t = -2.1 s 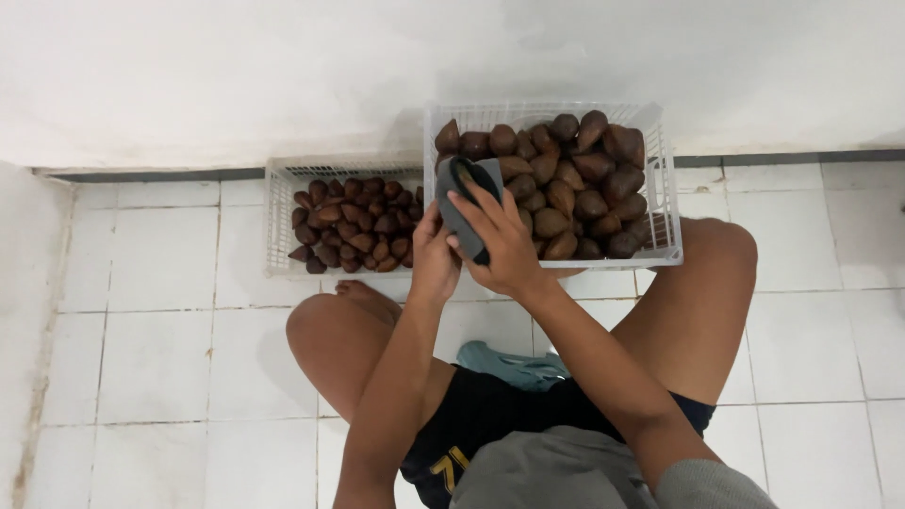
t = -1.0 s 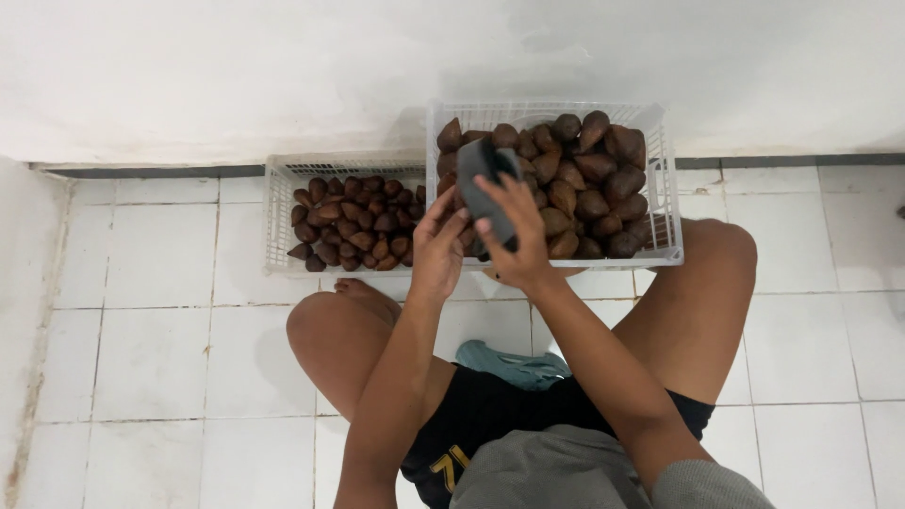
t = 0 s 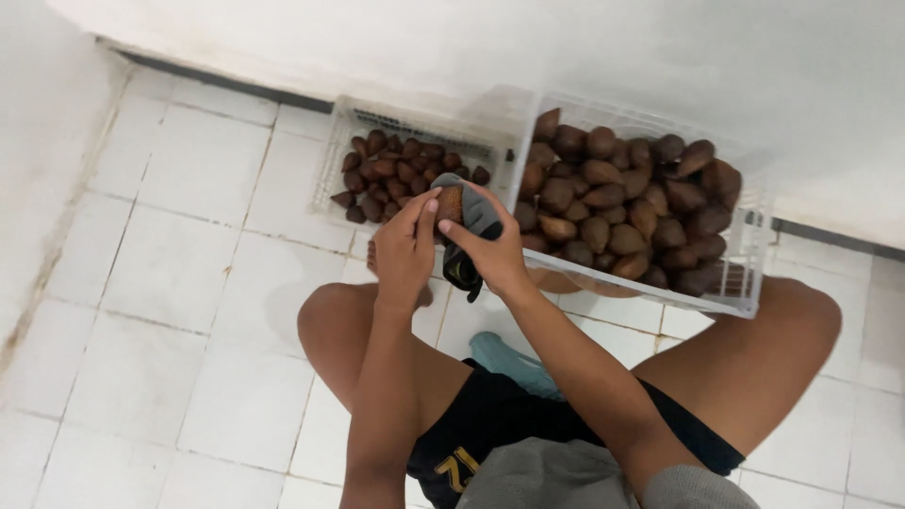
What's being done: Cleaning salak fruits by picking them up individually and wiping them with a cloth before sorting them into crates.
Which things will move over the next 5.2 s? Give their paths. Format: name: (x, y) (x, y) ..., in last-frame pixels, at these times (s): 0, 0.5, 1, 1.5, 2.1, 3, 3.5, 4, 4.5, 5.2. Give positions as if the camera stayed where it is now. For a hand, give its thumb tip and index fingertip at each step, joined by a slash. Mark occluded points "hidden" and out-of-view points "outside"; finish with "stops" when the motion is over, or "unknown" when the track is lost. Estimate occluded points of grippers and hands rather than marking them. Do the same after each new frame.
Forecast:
grey cloth with black trim: (471, 223) (448, 251) (456, 248) (464, 222) (470, 228) (603, 256) (786, 214) (822, 235) (828, 245) (790, 234)
reddish-brown salak fruit: (450, 206) (427, 227) hidden hidden hidden hidden hidden hidden hidden hidden
brown salak fruit: (626, 240) (626, 240) (626, 240) (626, 240) (626, 240) (626, 240) (626, 240) (626, 240) (626, 240) (658, 236)
left hand: (429, 200)/(439, 187) (410, 211)/(415, 214) (389, 168)/(389, 163) (395, 164)/(392, 157) (402, 162)/(396, 155) (471, 191)/(489, 174) (505, 195)/(525, 169) (610, 220)/(616, 215) (603, 264)/(607, 218) (666, 258)/(665, 197)
right hand: (436, 223)/(459, 182) (427, 221)/(439, 230) (434, 226)/(450, 243) (432, 213)/(443, 230) (447, 217)/(452, 229) (592, 263)/(603, 230) (787, 191)/(809, 204) (836, 216)/(834, 218) (850, 225)/(848, 228) (766, 244)/(802, 219)

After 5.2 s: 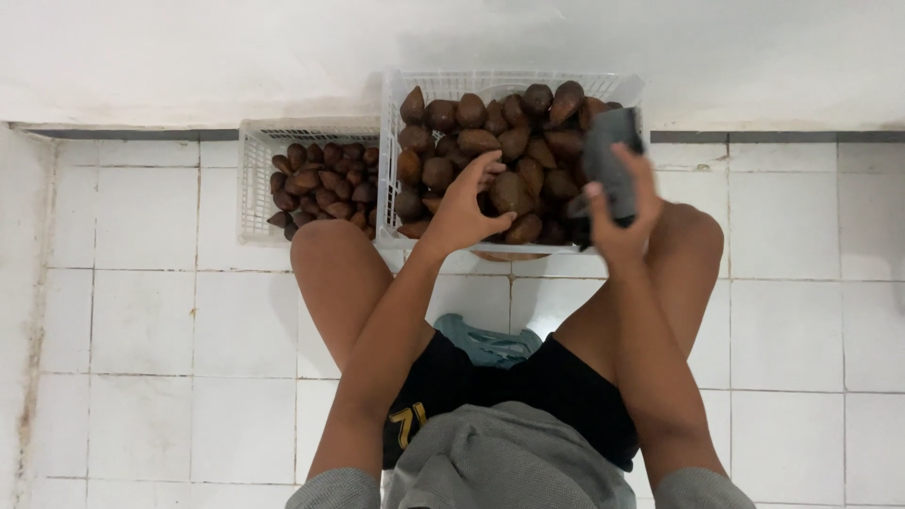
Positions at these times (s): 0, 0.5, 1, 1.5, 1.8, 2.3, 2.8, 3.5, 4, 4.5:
grey cloth with black trim: (609, 165) (559, 165) (550, 171) (547, 172) (519, 167) (555, 191) (543, 199) (535, 203) (507, 185) (512, 191)
brown salak fruit: (509, 194) (505, 194) (499, 190) (500, 194) (497, 199) (502, 193) (500, 195) (508, 185) (483, 198) (484, 204)
left hand: (514, 215)/(501, 154) (518, 217)/(487, 154) (512, 216)/(485, 160) (512, 219)/(483, 167) (509, 226)/(481, 173) (508, 216)/(490, 171) (510, 220)/(492, 170) (518, 203)/(500, 162) (503, 207)/(489, 169) (505, 210)/(498, 180)
right hand: (592, 180)/(616, 147) (573, 160)/(554, 145) (563, 163)/(545, 147) (555, 162)/(542, 150) (523, 179)/(511, 164) (574, 173)/(574, 167) (566, 167)/(559, 178) (556, 179)/(539, 179) (499, 208)/(490, 180) (499, 215)/(492, 189)

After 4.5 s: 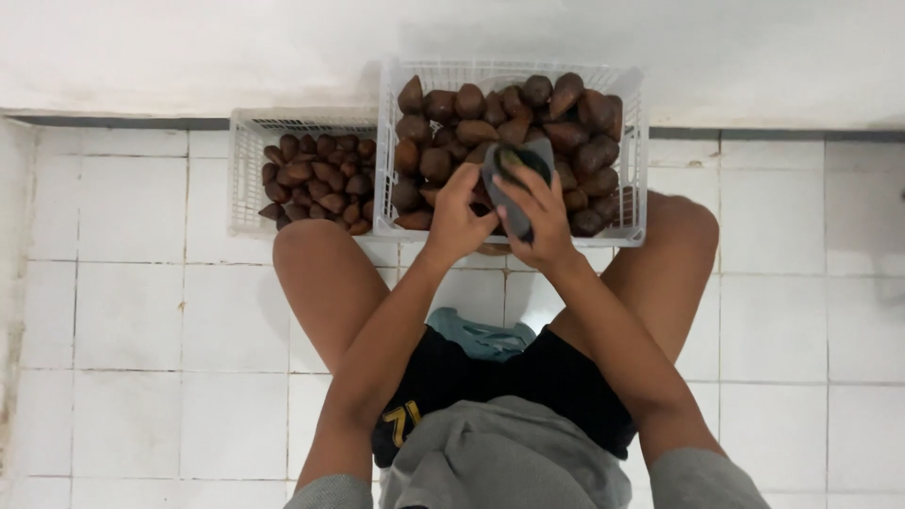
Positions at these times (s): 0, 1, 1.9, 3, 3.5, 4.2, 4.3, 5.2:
grey cloth with black trim: (515, 181) (552, 184) (547, 181) (569, 176) (567, 177) (566, 178) (566, 178) (543, 190)
brown salak fruit: (484, 195) (488, 176) (495, 185) (509, 191) (510, 192) stops
left hand: (505, 201)/(499, 171) (499, 196)/(486, 151) (495, 205)/(499, 168) (512, 215)/(509, 167) (513, 218)/(510, 170) (512, 218)/(511, 169) (513, 218)/(511, 169) (523, 216)/(516, 168)
right hand: (501, 205)/(494, 178) (596, 139)/(555, 144) (592, 140)/(547, 147) (622, 144)/(577, 131) (615, 147)/(575, 133) (614, 146)/(574, 133) (613, 147)/(573, 135) (550, 155)/(554, 166)

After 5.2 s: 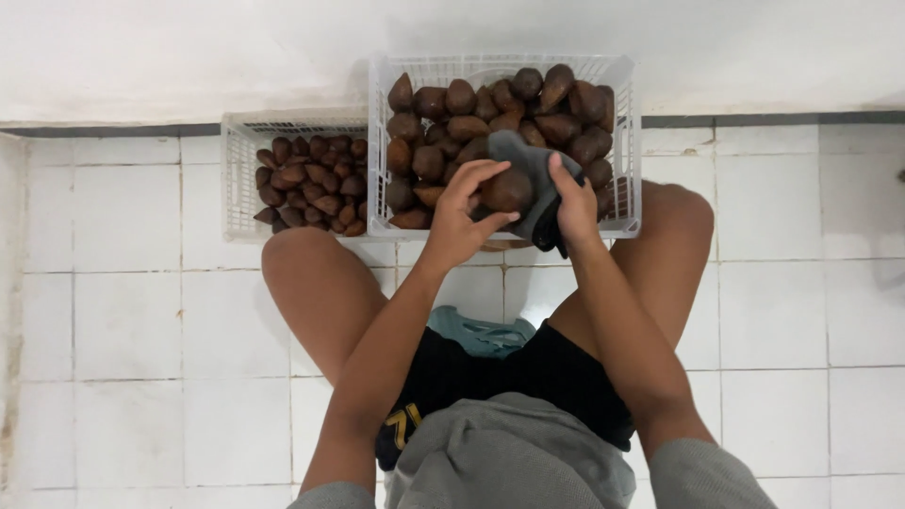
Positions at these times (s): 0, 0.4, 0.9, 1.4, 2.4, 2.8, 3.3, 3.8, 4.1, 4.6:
grey cloth with black trim: (537, 184) (527, 186) (531, 183) (531, 182) (521, 181) (545, 168) (515, 183) (516, 185) (536, 173) (559, 174)
brown salak fruit: (508, 191) (500, 190) (506, 192) (495, 182) (498, 182) (491, 180) (480, 189) (485, 194) (493, 188) (485, 183)
left hand: (517, 210)/(509, 163) (507, 208)/(501, 162) (515, 212)/(511, 165) (508, 200)/(491, 163) (499, 199)/(486, 168) (489, 192)/(484, 164) (503, 205)/(491, 168) (504, 206)/(491, 171) (498, 204)/(490, 170) (496, 200)/(483, 165)
right hand: (542, 149)/(547, 160) (524, 167)/(541, 180) (528, 154)/(553, 165) (546, 173)/(530, 153) (510, 147)/(532, 161) (563, 174)/(557, 144) (503, 213)/(499, 182) (514, 205)/(507, 180) (551, 168)/(537, 154) (590, 154)/(589, 160)

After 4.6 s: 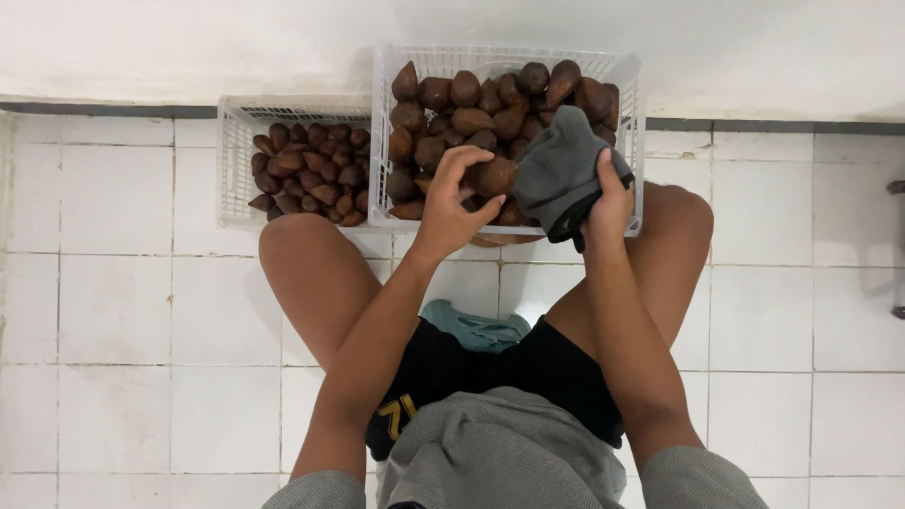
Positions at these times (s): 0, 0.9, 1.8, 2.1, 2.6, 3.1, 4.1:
grey cloth with black trim: (564, 170) (572, 168) (517, 167) (560, 165) (566, 158) (570, 159) (495, 157)
brown salak fruit: (492, 175) (467, 163) (492, 184) (495, 172) (486, 169) (491, 169) (474, 182)
left hand: (502, 193)/(490, 157) (456, 155)/(460, 154) (479, 184)/(488, 159) (488, 178)/(491, 145) (483, 178)/(485, 144) (484, 176)/(485, 144) (492, 185)/(482, 171)
right hand: (597, 151)/(595, 157) (628, 146)/(601, 142) (522, 150)/(538, 160) (585, 151)/(571, 139) (600, 156)/(595, 128) (618, 148)/(605, 143) (497, 170)/(489, 146)

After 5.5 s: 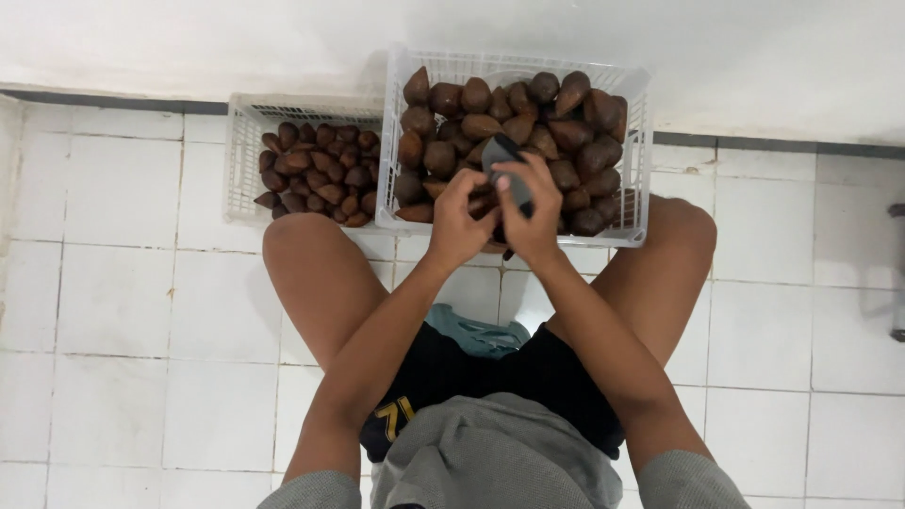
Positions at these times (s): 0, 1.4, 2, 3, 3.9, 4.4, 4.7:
grey cloth with black trim: (506, 170) (528, 196) (518, 189) (546, 186) (562, 178) (530, 179) (562, 185)
brown salak fruit: (482, 198) (512, 193) (504, 201) (489, 177) (488, 179) (502, 187) (484, 172)
left hand: (503, 202)/(495, 182) (514, 208)/(518, 187) (507, 211)/(517, 185) (484, 192)/(480, 157) (485, 187)/(486, 161) (503, 199)/(497, 163) (490, 187)/(481, 150)
right hand: (504, 175)/(494, 165) (513, 154)/(549, 165) (522, 172)/(508, 162) (583, 146)/(565, 156) (562, 217)/(572, 165) (547, 150)/(542, 162) (565, 217)/(575, 173)

